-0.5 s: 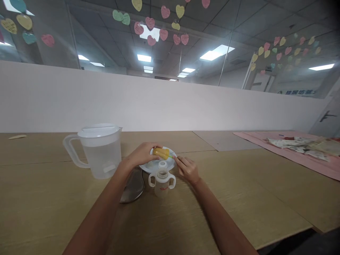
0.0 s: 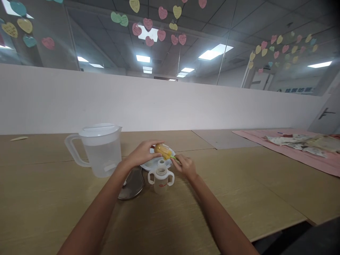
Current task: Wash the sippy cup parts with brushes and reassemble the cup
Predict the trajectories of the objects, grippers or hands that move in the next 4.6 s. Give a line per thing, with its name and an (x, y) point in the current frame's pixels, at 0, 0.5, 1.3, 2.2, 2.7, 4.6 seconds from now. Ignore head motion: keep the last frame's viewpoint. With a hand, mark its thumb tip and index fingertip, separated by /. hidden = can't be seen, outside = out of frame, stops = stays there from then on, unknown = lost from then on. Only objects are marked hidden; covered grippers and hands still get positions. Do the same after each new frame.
yellow sponge brush with green handle: (169, 154) (175, 155) (176, 156) (177, 160) hidden (181, 159)
clear dome cap: (165, 150) (173, 153) (167, 155) (174, 155) (176, 158) (177, 159)
left hand: (163, 155)/(166, 142) (173, 161)/(176, 149) (168, 163)/(174, 151) (173, 163)/(180, 150) (174, 166)/(183, 145) (173, 167)/(187, 157)

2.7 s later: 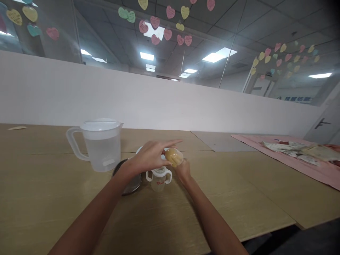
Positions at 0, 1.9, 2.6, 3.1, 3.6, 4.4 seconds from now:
clear dome cap: (175, 157) (176, 158) (178, 159) (175, 154) (168, 154) (127, 161)
left hand: (172, 164)/(182, 144) (172, 165)/(186, 156) (176, 168)/(183, 151) (175, 164)/(182, 146) (167, 163)/(175, 147) (127, 159)/(132, 155)

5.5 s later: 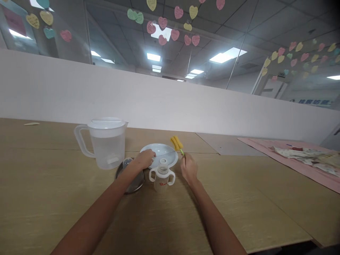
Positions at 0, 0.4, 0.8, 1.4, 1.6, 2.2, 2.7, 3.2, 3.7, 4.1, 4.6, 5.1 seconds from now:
yellow sponge brush with green handle: (180, 147) (169, 152) (168, 154) (170, 154) (170, 154) (170, 154) (173, 151) (172, 152) (176, 153) (172, 156) stops
clear silicone nipple: (154, 157) (155, 146) (160, 146) (134, 170) (134, 171) (137, 173) (134, 161) stops
white screw collar ring: (164, 162) (164, 162) (164, 162) (164, 162) (164, 162) (164, 162) (164, 160) (162, 160) (159, 143) (161, 142) (158, 139) (150, 152)
left hand: (152, 160)/(156, 159) (153, 148)/(156, 143) (157, 145)/(161, 141) (136, 166)/(140, 161) (137, 167)/(140, 162) (137, 169)/(140, 165) (164, 161)/(162, 161) (162, 165)/(163, 162) (159, 147)/(159, 146) (161, 147)/(164, 140) (157, 147)/(160, 139) unknown
right hand: (185, 158)/(182, 158) (178, 161)/(174, 155) (177, 162)/(174, 157) (178, 162)/(175, 159) (178, 162)/(175, 159) (178, 161)/(175, 159) (180, 159)/(177, 158) (179, 160)/(177, 159) (181, 161)/(179, 157) (178, 162)/(175, 158) stops

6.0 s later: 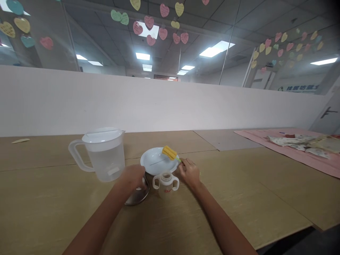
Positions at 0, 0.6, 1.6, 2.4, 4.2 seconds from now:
yellow sponge brush with green handle: (174, 156) (166, 124) hidden hidden (190, 172)
clear sippy cup body with white handles: (166, 185) (169, 185) (146, 147) (152, 151) (180, 183)
left hand: (147, 187)/(145, 178) (171, 190)/(171, 180) (154, 152)/(154, 138) (155, 155)/(160, 144) (189, 187)/(188, 160)
right hand: (182, 163)/(179, 160) (180, 137)/(177, 132) (189, 150)/(185, 151) (183, 151)/(179, 155) (187, 169)/(188, 169)

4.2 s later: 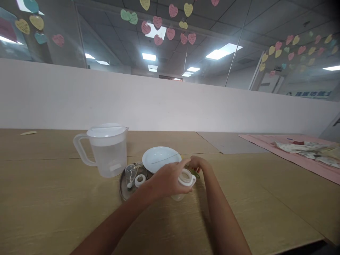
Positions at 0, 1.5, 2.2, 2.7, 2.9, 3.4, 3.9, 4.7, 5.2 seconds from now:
yellow sponge brush with green handle: (194, 172) (187, 167) stops
clear sippy cup body with white handles: (182, 183) (172, 190) stops
weighted straw with round translucent top: (133, 179) (128, 179) (148, 146) (153, 145) (155, 146) (158, 147) (159, 146) (163, 144) (168, 144)
thin wire straw brush: (164, 159) (163, 157) (160, 152) (179, 125) hidden (179, 133) (166, 141) (169, 138) (183, 135)
left hand: (192, 188)/(192, 160) (136, 166)/(137, 169) (146, 148)/(151, 151) (153, 145)/(157, 150) (156, 146)/(161, 149) (159, 146)/(164, 149) (162, 147)/(165, 151) (163, 147)/(166, 151) (164, 146)/(168, 153)
right hand: (189, 171)/(191, 170) (178, 155)/(176, 154) (163, 152)/(162, 153) (213, 124)/(197, 134) (205, 127)/(190, 139) (201, 128)/(190, 137) (176, 133)/(171, 143) (172, 133)/(166, 141) (192, 126)/(191, 139)

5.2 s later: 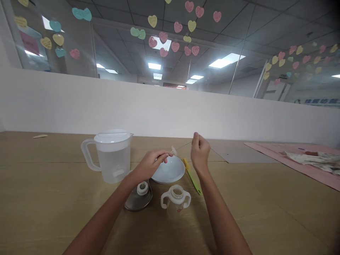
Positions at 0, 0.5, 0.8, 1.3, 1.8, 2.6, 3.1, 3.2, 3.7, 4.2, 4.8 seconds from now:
clear sippy cup body with white handles: (176, 200) (176, 200) (176, 200) (176, 200) (176, 200) (177, 200) (164, 196) stops
weighted straw with round translucent top: (172, 152) (166, 152) (166, 151) (166, 153) (168, 159) (164, 164) (175, 155) (173, 158) (162, 170) (164, 180) (165, 189)
white screw collar ring: (142, 188) (142, 188) (142, 188) (142, 188) (142, 188) (142, 188) (142, 188) (142, 188) (142, 188) (143, 177) (164, 160)
thin wire straw brush: (186, 144) (205, 144) (175, 162) (159, 171) stops
left hand: (168, 154)/(172, 161) (163, 154)/(167, 157) (165, 154)/(167, 155) (167, 156)/(168, 159) (160, 161)/(158, 168) (185, 206)/(185, 195) (156, 193)/(162, 175) (148, 189)/(152, 176) (144, 188)/(147, 183) (142, 173)/(139, 177) (163, 158)/(161, 160)
right hand: (196, 134)/(194, 147) (209, 144)/(206, 152) (188, 155)/(189, 162) (166, 157)/(162, 155) (166, 158)/(163, 157) (165, 163)/(165, 166) (171, 148)/(170, 150) (168, 151)/(167, 154) (158, 167)/(157, 171) (167, 184)/(165, 183) (159, 165)/(154, 157)

